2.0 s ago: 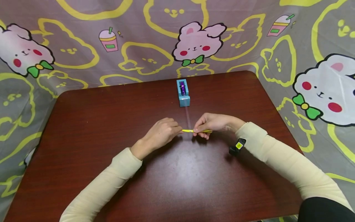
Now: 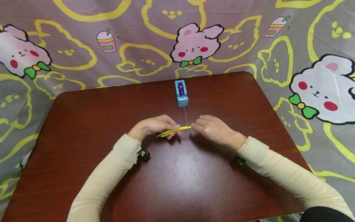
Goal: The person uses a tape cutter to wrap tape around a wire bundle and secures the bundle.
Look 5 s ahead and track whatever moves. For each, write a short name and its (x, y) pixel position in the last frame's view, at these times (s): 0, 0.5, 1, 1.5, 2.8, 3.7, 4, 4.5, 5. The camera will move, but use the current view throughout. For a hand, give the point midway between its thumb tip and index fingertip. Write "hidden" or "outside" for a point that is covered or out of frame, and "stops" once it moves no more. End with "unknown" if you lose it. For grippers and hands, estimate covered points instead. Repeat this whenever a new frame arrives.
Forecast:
left hand: (180, 132) (179, 130) (179, 128) (179, 129) (180, 127) (180, 126) stops

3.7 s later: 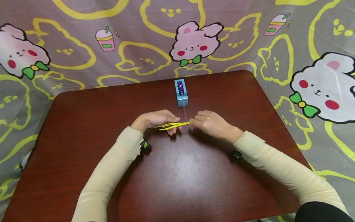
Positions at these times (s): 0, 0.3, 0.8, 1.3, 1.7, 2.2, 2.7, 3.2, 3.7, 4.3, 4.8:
yellow wire bundle: (184, 124) (183, 124) (184, 123) (185, 121) (186, 121) (186, 120) (186, 119) (184, 119) (184, 120) (185, 118) (186, 115)
left hand: (179, 125) (180, 126) (180, 126) (180, 123) (181, 122) (180, 122) (180, 122) (179, 118) (179, 120) (179, 122) (180, 118)
right hand: (191, 124) (191, 123) (190, 124) (191, 121) (192, 118) (193, 122) (193, 121) (192, 121) (192, 120) (192, 119) (191, 116)

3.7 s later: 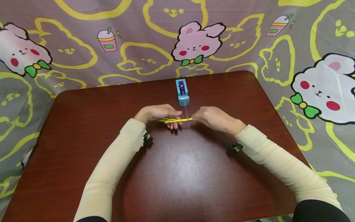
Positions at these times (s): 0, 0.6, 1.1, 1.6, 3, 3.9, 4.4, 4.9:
yellow wire bundle: (185, 120) (187, 118) (187, 115) (186, 114) (185, 112) stops
right hand: (193, 120) (194, 119) (192, 116) (190, 113) (192, 115) (191, 113) (190, 113) (188, 110)

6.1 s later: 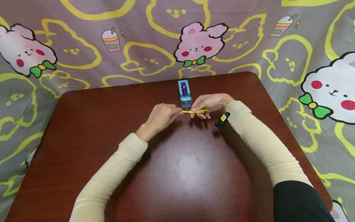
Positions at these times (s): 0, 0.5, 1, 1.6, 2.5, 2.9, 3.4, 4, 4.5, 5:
left hand: (182, 113) (182, 112) (182, 108) (182, 112) (180, 109) (182, 109) (183, 109) (183, 108) (183, 103) (182, 109)
right hand: (192, 114) (193, 112) (192, 111) (192, 110) (190, 103) (190, 108) stops

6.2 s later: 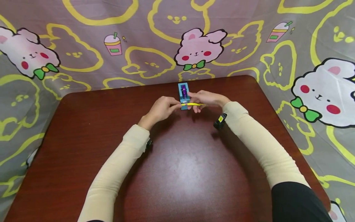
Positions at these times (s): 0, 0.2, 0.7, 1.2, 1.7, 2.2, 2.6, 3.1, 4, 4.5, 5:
right hand: (189, 101) (188, 103) (189, 108) (191, 108) (192, 109) (191, 108) (190, 105) (188, 106) stops

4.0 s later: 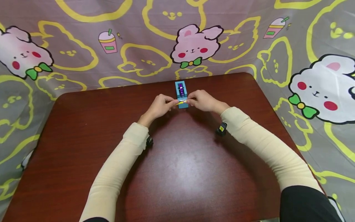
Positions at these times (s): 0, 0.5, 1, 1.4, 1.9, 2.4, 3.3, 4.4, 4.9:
left hand: (178, 103) (177, 105) (177, 104) (178, 103) (179, 95) (180, 93) (180, 94) (176, 103) (177, 109)

